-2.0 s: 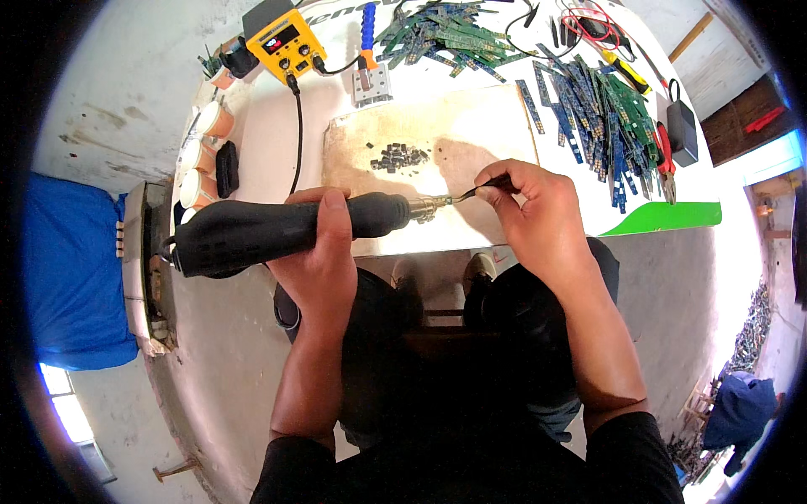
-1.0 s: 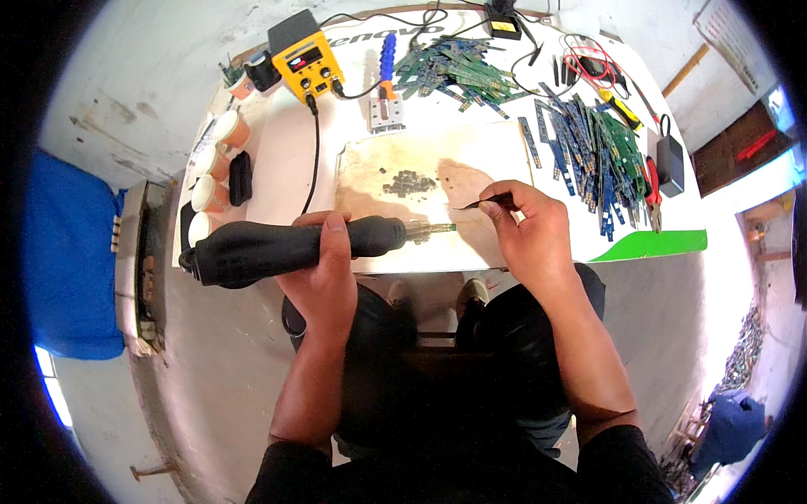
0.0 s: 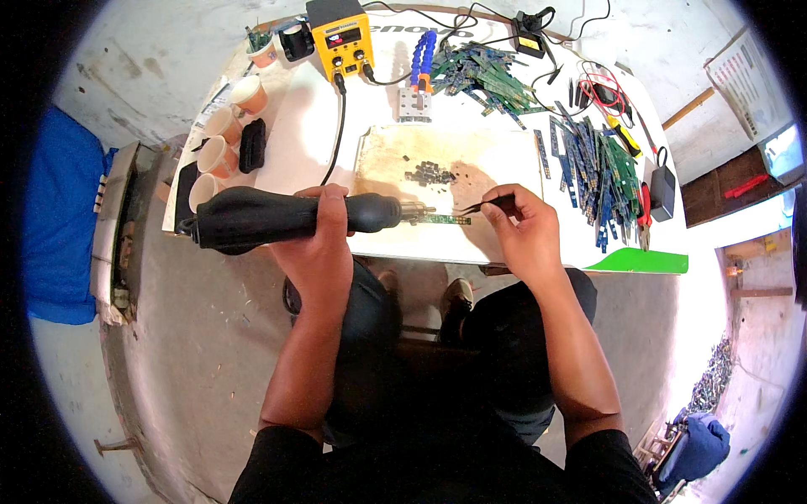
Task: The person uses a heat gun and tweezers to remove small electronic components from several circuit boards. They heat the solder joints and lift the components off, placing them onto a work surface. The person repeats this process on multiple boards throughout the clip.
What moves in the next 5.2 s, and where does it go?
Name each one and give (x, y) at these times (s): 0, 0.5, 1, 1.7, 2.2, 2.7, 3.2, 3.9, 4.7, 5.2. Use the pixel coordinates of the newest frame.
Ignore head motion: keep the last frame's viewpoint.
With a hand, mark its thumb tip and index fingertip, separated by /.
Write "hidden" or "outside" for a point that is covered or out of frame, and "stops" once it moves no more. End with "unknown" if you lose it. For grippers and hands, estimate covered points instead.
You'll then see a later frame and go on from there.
black tweezers: (488, 204) (477, 216) (476, 216) (470, 208) (556, 112) (633, 118) (641, 170) (610, 196) (545, 225) (469, 199)
green circuit board strip: (440, 219) (437, 218) (438, 218) (436, 216) (527, 116) hidden hidden hidden hidden hidden
left hand: (329, 190)/(333, 192) (333, 187)/(336, 190) (331, 189)/(333, 188) (311, 189)/(315, 187) (303, 185)/(312, 184) (313, 187)/(320, 185) (312, 182)/(317, 181) (313, 187)/(320, 188) (301, 189)/(309, 188) (297, 191)/(309, 190)
right hand: (485, 208)/(488, 201) (473, 223)/(474, 213) (470, 221)/(473, 213) (473, 213)/(468, 205) (543, 112)/(544, 108) (627, 111)/(626, 114) (638, 176)/(631, 175) (599, 198)/(606, 201) (534, 224)/(541, 220) (465, 204)/(475, 202)

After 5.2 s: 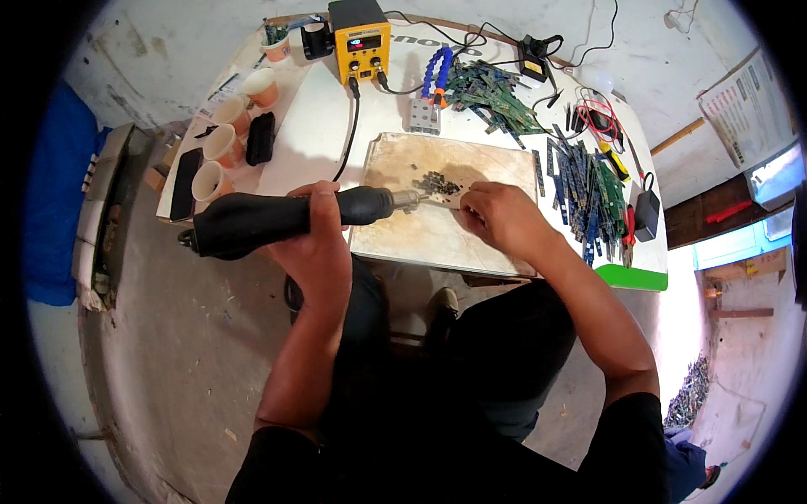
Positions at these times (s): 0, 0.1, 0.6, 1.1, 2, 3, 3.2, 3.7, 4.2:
black heat gun: (298, 215) (299, 214) (301, 213) (300, 216) (290, 228) (309, 222) (306, 223) (301, 228) (321, 222)
black tweezers: (470, 210) (468, 200) (471, 236) (483, 233) (495, 200) (491, 194) (489, 209) (471, 216) (477, 214)
blue circuit board strip: (441, 204) (439, 195) (439, 234) (441, 234) (452, 220) stops
left hand: (316, 187)/(325, 188) (316, 187)/(325, 188) (321, 185)/(331, 185) (324, 185)/(329, 188) (313, 197)/(317, 199) (337, 195)/(340, 200) (339, 196)/(341, 200) (335, 202)/(333, 202) (356, 201)/(354, 197)
right hand: (466, 215)/(475, 213) (463, 205)/(473, 204) (470, 237)/(472, 230) (476, 236)/(477, 234) (491, 197)/(487, 190) (495, 201)/(492, 191) (488, 215)/(486, 204) (474, 222)/(471, 213) (480, 220)/(482, 212)

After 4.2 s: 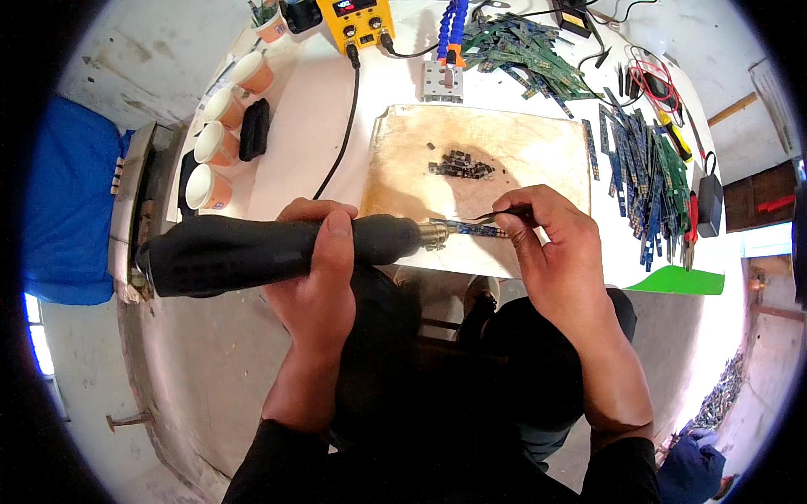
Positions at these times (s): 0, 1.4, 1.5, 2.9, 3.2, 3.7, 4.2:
black tweezers: (502, 213) (468, 214) stops
left hand: (328, 216)/(330, 208) (323, 214)/(325, 212) (323, 214)/(324, 212) (312, 203)/(319, 207) stops
right hand: (506, 220)/(508, 210) (476, 225)/(472, 212) stops

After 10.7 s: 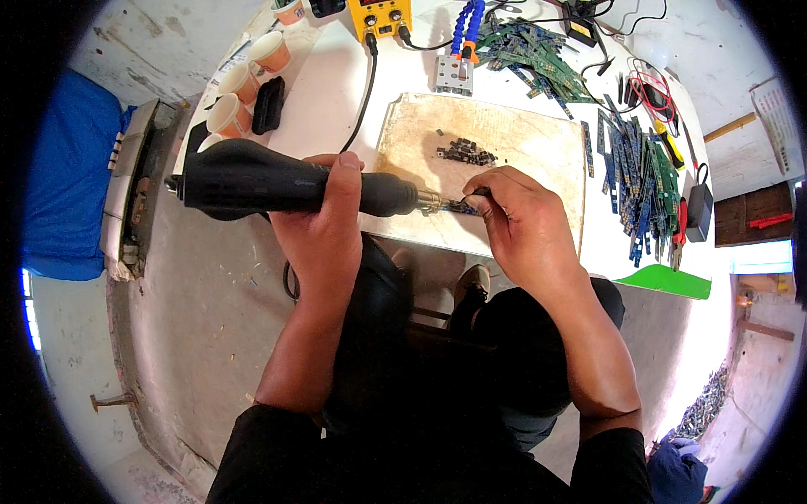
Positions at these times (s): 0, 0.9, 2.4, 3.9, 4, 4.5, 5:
black tweezers: (478, 193) (502, 165) (480, 195) (474, 201) stops
right hand: (485, 205)/(477, 192) (509, 171)/(507, 162) (481, 202)/(481, 193) (479, 207)/(475, 200) stops

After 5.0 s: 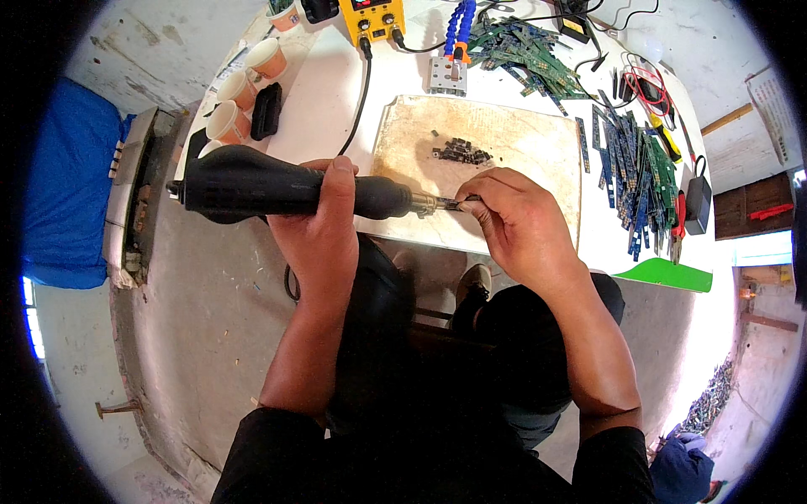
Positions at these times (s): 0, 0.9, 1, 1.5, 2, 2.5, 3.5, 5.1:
black tweezers: (469, 199) (503, 161) (501, 165) (494, 187) (480, 196) (478, 195) (473, 200) (471, 202)
right hand: (474, 207)/(469, 198) (503, 166)/(502, 158) (501, 173)/(499, 164) (499, 197)/(494, 186) (479, 204)/(477, 198) (476, 203)/(474, 196) (474, 208)/(472, 200) (478, 212)/(470, 201)

